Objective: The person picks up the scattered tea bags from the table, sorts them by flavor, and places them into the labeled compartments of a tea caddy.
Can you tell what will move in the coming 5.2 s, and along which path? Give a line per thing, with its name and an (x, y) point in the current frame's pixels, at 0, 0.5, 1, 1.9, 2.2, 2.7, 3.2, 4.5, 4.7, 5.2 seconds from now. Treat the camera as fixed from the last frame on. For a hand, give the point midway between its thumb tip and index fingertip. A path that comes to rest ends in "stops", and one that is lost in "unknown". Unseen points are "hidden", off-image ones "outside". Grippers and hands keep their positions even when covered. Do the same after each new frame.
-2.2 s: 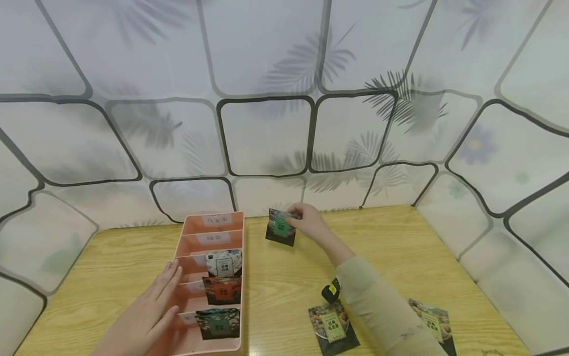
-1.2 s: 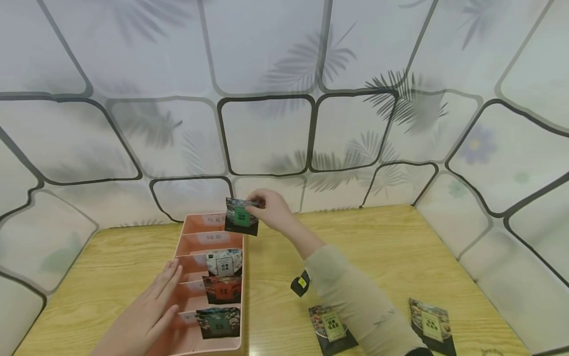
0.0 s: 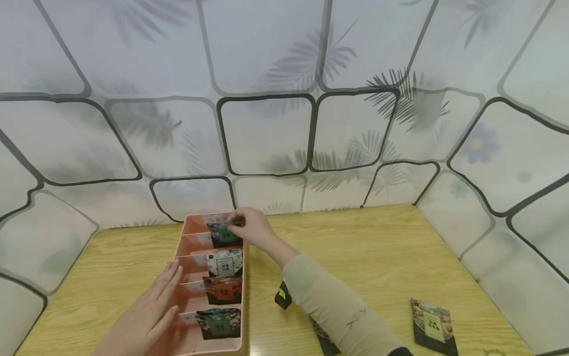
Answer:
right hand: (227, 225) (230, 230) (230, 232) (231, 226) (234, 222) (246, 218) (270, 223) (320, 273) (321, 279) (327, 293)

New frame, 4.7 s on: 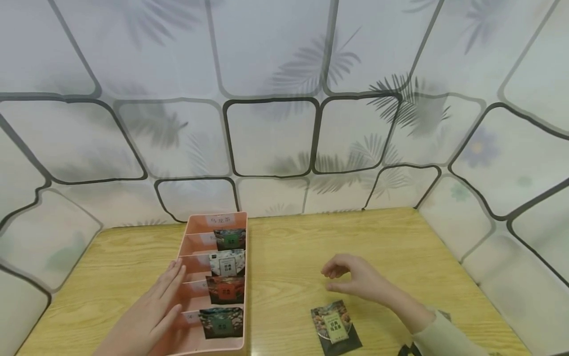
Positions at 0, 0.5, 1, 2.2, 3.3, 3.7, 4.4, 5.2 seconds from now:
dark tea bag with yellow label: (335, 327) (335, 327) (337, 327) (334, 319) (325, 297) (314, 275) (286, 244) (258, 214)
right hand: (323, 280) (329, 294) (330, 302) (330, 309) (324, 282) (316, 263) (289, 233) (264, 203)

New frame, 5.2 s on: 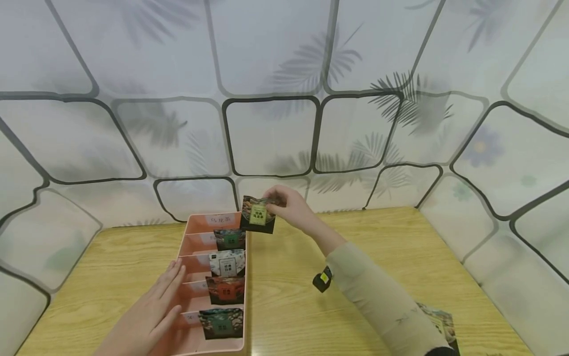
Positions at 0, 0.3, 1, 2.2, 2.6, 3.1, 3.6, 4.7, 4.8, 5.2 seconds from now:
dark tea bag with yellow label: (258, 215) (249, 205) (232, 207) (230, 222) stops
right hand: (264, 203) (254, 195) (240, 198) (236, 218) (236, 217) (238, 213) (253, 204) (329, 210) (339, 213) (378, 228)

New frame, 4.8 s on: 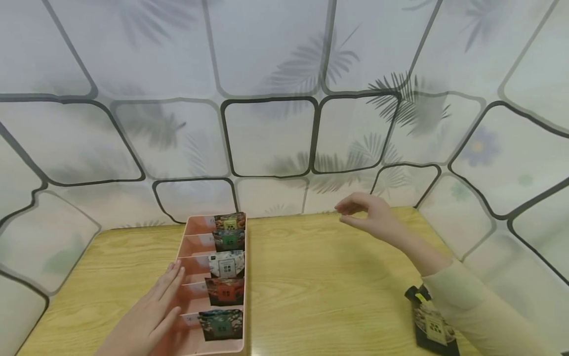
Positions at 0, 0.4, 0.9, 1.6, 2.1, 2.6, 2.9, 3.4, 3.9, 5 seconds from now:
dark tea bag with yellow label: (435, 329) (435, 329) (435, 329) (435, 329) (435, 329) (435, 329) (435, 329) (435, 328) (436, 325) (419, 301)
right hand: (338, 213) (377, 228) (427, 248) (449, 282) (447, 295) (441, 302) (438, 306) (433, 315) (431, 313) (419, 287)

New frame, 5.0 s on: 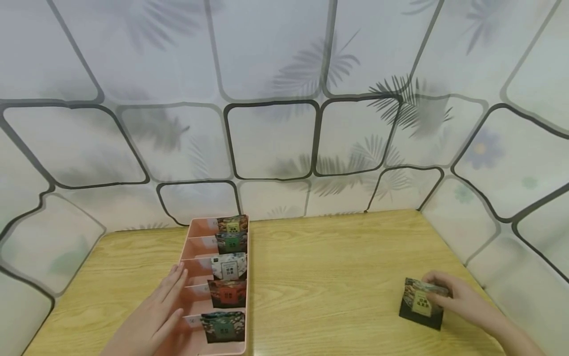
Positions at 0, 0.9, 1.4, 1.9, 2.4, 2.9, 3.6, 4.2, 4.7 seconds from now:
dark tea bag with yellow label: (422, 304) (362, 253) (329, 231) (298, 218) (267, 213) (244, 208) (228, 211) (227, 225) (226, 226)
right hand: (422, 291) (364, 243) (331, 222) (300, 208) (269, 204) (247, 202) (231, 204) (230, 220) (230, 224)

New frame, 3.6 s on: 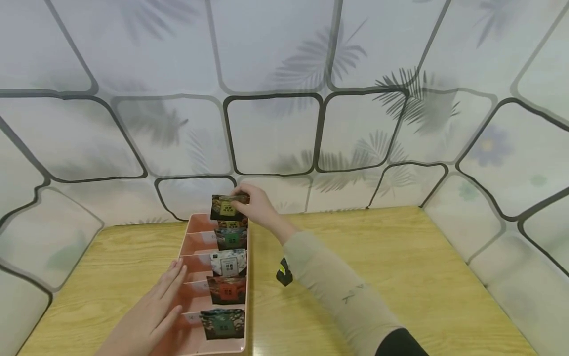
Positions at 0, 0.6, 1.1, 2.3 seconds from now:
dark tea bag with yellow label: (228, 208) (227, 221) (226, 222) (231, 222)
right hand: (231, 200) (230, 216) (229, 220) (234, 206)

